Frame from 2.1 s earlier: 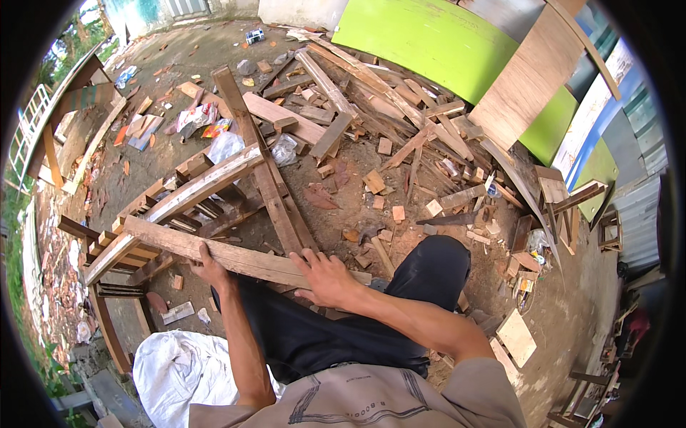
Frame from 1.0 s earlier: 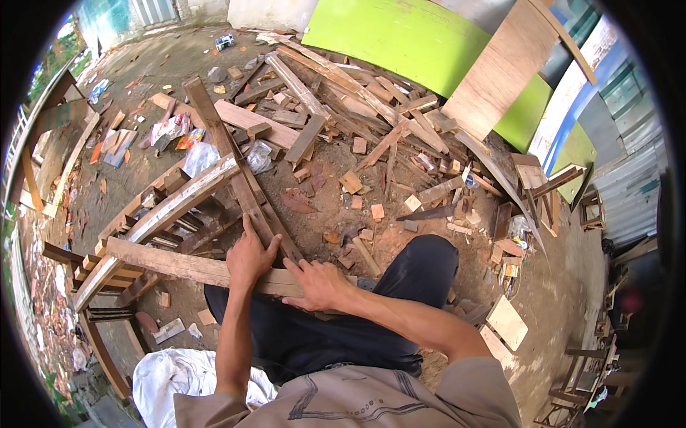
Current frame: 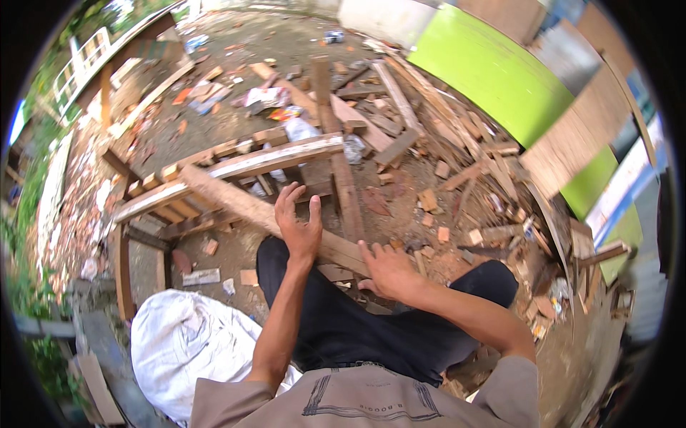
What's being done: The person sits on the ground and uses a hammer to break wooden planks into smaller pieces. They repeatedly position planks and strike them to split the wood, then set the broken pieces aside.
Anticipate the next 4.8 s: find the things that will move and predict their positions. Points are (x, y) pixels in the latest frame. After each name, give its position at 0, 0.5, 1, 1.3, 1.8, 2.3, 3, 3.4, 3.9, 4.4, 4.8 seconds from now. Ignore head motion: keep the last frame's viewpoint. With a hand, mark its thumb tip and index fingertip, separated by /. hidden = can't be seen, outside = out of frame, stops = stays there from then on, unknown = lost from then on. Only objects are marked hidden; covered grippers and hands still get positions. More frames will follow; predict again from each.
long wooden plank: (281, 221) (273, 219) (266, 218) (264, 217) (267, 221) (311, 194) (350, 148) (313, 163) (225, 168) (246, 311) (356, 352)
left hand: (315, 200)/(297, 188) (261, 205)/(263, 212) (261, 208)/(271, 207) (262, 212)/(270, 212) (259, 209)/(269, 208) (262, 181)/(286, 173) (340, 138)/(349, 141) (295, 193)/(308, 191) (198, 227)/(246, 240) (265, 328)/(286, 306) (344, 356)/(372, 346)
right hand: (362, 283)/(363, 241) (347, 278)/(338, 236) (321, 270)/(312, 229) (325, 274)/(311, 233) (327, 265)/(311, 231) (347, 218)/(325, 199) (392, 243)/(398, 215) (358, 307)/(375, 287) outside/(360, 389) (447, 385)/(449, 362) (462, 321)/(475, 302)

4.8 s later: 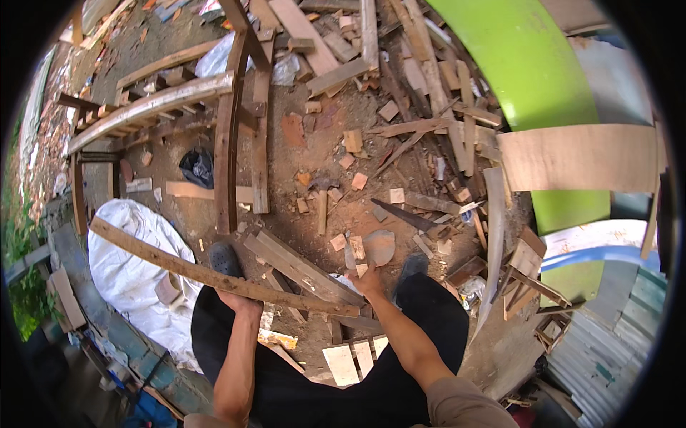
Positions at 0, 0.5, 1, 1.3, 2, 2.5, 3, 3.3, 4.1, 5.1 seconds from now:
long wooden plank: (220, 280) (259, 270) (251, 281) (248, 297) (308, 299) (292, 258) (263, 263) (261, 259) (307, 248) (320, 251)
claw hammer with wooden handle: (322, 209) (322, 209) (322, 209) (322, 209) (322, 209) (322, 209) (322, 209) (333, 207) (446, 269) (391, 272)
short wooden offcut: (360, 260) (427, 186) (465, 100) stops
left hand: (210, 281)/(234, 279) (226, 264)/(251, 257) (219, 288)/(225, 266) (220, 298)/(227, 276) (295, 301)/(274, 286) (287, 278)/(278, 256) (257, 281)/(250, 262) (256, 276)/(249, 259) (301, 255)/(299, 243) (318, 259)/(315, 245)
right hand: (347, 277)/(372, 264) (435, 187)/(451, 181) (338, 259)/(335, 263) (345, 312)/(339, 288) (410, 267)/(403, 264) (427, 207)/(456, 186) (339, 225)/(350, 218) (322, 211)/(337, 203) (450, 261)/(460, 257) (412, 266)/(407, 253)

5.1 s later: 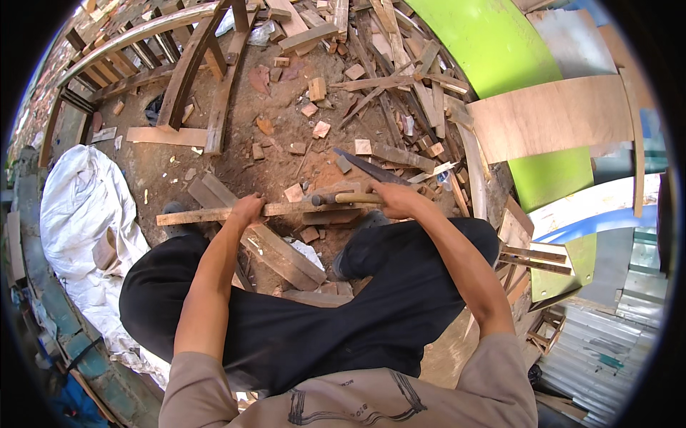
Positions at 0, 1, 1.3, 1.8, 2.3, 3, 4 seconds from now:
long wooden plank: (270, 210) (267, 200) (270, 203) (268, 202) (260, 206) stops
claw hammer with wooden handle: (352, 198) (350, 190) (345, 191) (325, 196) (320, 201) (267, 204) (324, 195)
right hand: (381, 206)/(373, 191) (376, 201)/(368, 185) (372, 203)/(369, 189) (347, 200)/(349, 193) (346, 200)/(347, 198) (308, 204)/(318, 201) (349, 197)/(361, 197)

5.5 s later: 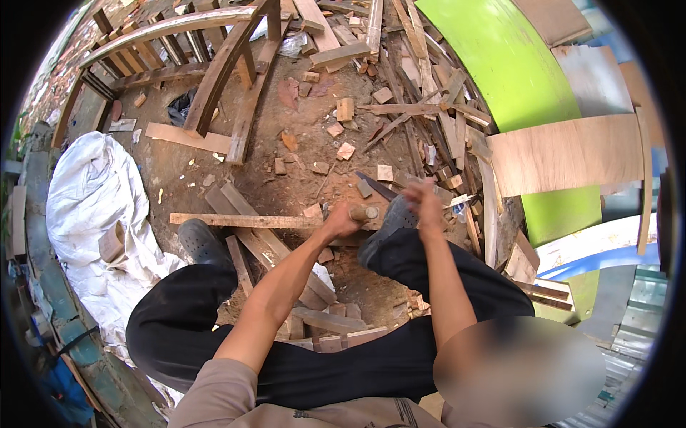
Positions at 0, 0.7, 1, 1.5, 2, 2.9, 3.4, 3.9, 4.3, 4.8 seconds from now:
claw hammer with wooden handle: (358, 214) (317, 206) (246, 199) (271, 195) (330, 218) (346, 215) (354, 221) (343, 211) (341, 222) (345, 218)
left hand: (367, 221)/(363, 217) (331, 198)/(335, 199) (259, 185)/(261, 194) (288, 186)/(285, 200) (347, 230)/(342, 216) (294, 201)/(292, 198) (338, 242)/(332, 213) (293, 215)/(283, 198) (294, 205)/(287, 189) (319, 206)/(316, 211)
right hand: (432, 179)/(409, 187) (329, 157)/(332, 140) (286, 202)/(285, 195) (321, 194)/(315, 192) (346, 228)/(347, 215) (357, 222)/(356, 206) (351, 203)/(355, 217) (346, 219)/(350, 208) (372, 234)/(354, 217) (370, 224)/(355, 214)

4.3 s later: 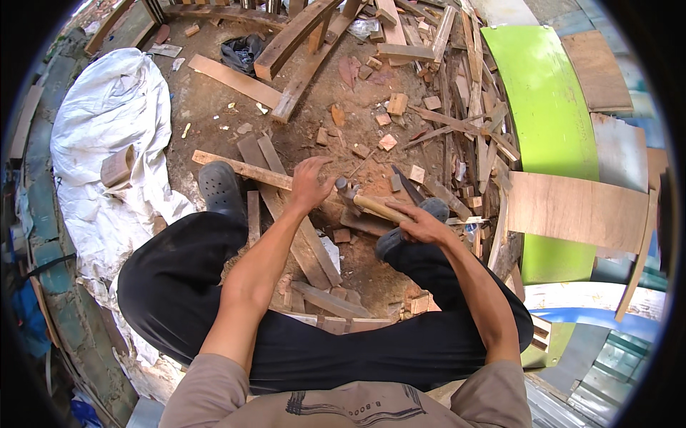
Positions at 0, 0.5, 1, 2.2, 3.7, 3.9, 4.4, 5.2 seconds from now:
claw hammer with wooden handle: (375, 207) (379, 203) (372, 202) (381, 213) (287, 174) (282, 173) (295, 193) (337, 191)
left hand: (331, 177)/(330, 160) (356, 185)/(350, 190) (370, 206)/(373, 197) (391, 223)/(394, 209) (310, 173)/(303, 182) (302, 166)/(293, 178) (310, 184)/(298, 191) (355, 200)/(350, 192)
right hand: (402, 225)/(388, 205) (402, 216)/(389, 202) (377, 208)/(380, 208) (387, 209)/(390, 213) (366, 162)/(362, 148) (362, 196)/(359, 189) (345, 201)/(343, 205) (405, 175)/(412, 168)

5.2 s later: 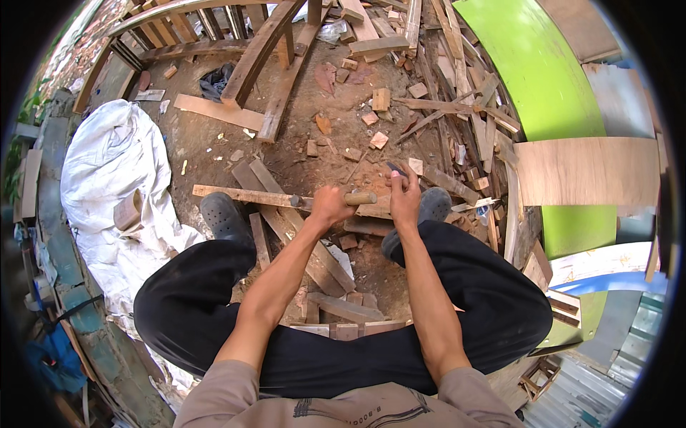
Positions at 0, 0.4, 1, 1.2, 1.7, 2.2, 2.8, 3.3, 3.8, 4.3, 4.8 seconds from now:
claw hammer with wooden handle: (333, 200) (343, 202) (327, 200) (332, 195) (259, 188) (254, 183) (285, 187) (303, 196) (299, 196) (286, 191) (225, 186)
left hand: (352, 205)/(347, 199) (363, 207)/(362, 197) (349, 207)/(345, 205) (342, 200)/(338, 200) (266, 171)/(266, 186) (265, 165)/(264, 181) (303, 184)/(296, 186) (320, 198)/(310, 195) (318, 197)/(310, 197) (302, 188)/(299, 186) (228, 166)/(228, 183)
right hand: (394, 172)/(402, 164) (363, 179)/(360, 170) (355, 138)/(342, 119) (360, 139)/(351, 117) (319, 169)/(317, 160) (310, 196)/(308, 196) (353, 160)/(365, 149) (338, 149)/(345, 134) (406, 123)/(398, 115) (321, 130)/(326, 110) (290, 165)/(291, 153)

